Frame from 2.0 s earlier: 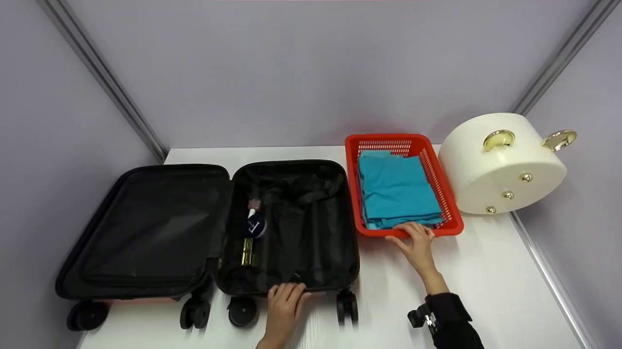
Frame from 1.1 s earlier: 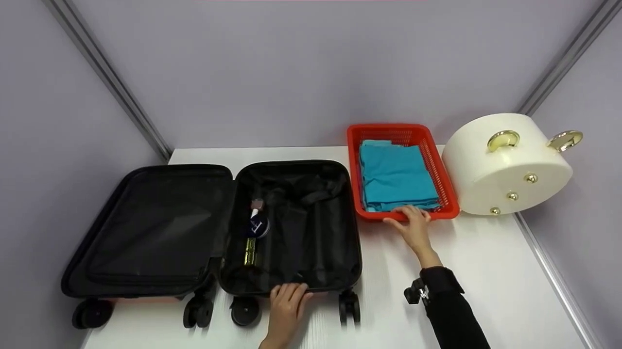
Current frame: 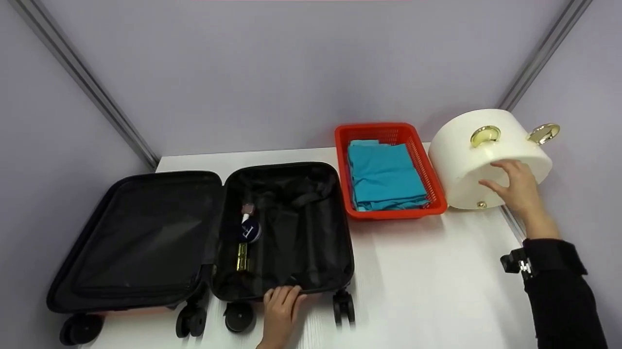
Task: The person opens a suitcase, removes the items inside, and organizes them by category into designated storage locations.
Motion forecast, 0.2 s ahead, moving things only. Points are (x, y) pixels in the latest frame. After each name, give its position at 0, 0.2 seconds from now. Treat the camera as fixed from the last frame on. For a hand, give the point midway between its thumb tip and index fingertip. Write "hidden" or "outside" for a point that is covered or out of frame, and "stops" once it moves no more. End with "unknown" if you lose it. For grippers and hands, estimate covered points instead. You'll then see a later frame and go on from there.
right hand: (484, 173) (499, 161)

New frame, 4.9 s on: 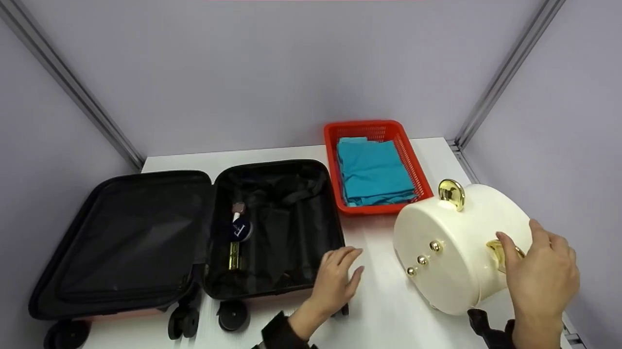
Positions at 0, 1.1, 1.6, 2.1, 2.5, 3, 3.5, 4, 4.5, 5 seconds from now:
left hand: (361, 259) (438, 248) (426, 255) (407, 265) (402, 268) (359, 250) (281, 207) (248, 217) (244, 225) (243, 225)
right hand: (513, 229) (505, 244) stops

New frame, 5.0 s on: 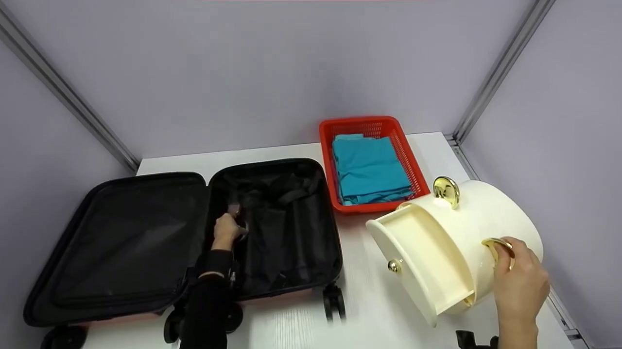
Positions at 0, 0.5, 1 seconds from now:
round navy powder compact: (241, 229) (245, 222) (284, 192)
left hand: (239, 226) (243, 216) (279, 190)

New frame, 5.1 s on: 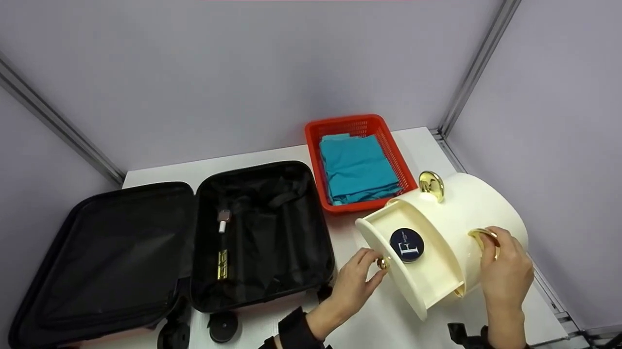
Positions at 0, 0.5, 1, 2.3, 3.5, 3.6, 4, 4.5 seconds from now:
left hand: (384, 264) (391, 262) (406, 252) (413, 246) (408, 257) (407, 258) (397, 264) (386, 271)

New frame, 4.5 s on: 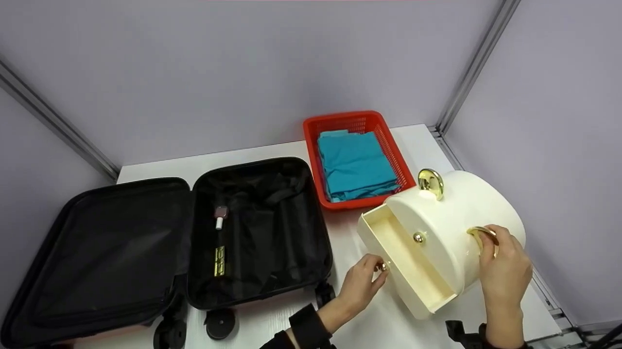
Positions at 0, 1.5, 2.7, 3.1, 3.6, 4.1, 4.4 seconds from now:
gold lipstick tube: (220, 261) (220, 261) (220, 261) (220, 261) (220, 263) (233, 238) (271, 220)
left hand: (385, 268) (323, 242) (223, 234) (225, 245) (221, 245) (236, 222) (268, 207)

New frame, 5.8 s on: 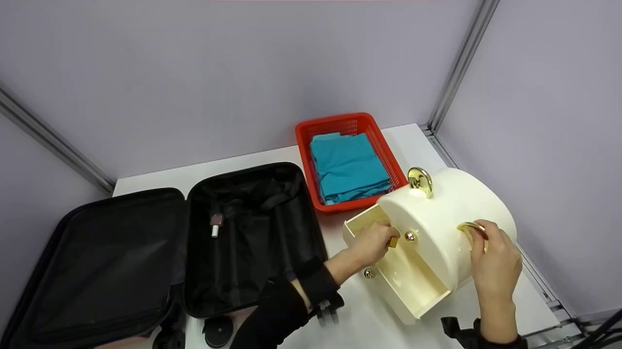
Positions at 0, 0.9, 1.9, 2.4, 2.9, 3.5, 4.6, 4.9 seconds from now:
gold lipstick tube: (393, 240) (374, 247) (380, 254) (380, 254) (380, 254) (380, 254) hidden hidden
left hand: (389, 242) (396, 257) (386, 249) (368, 261) (371, 273) (376, 271) (403, 250) (401, 253)

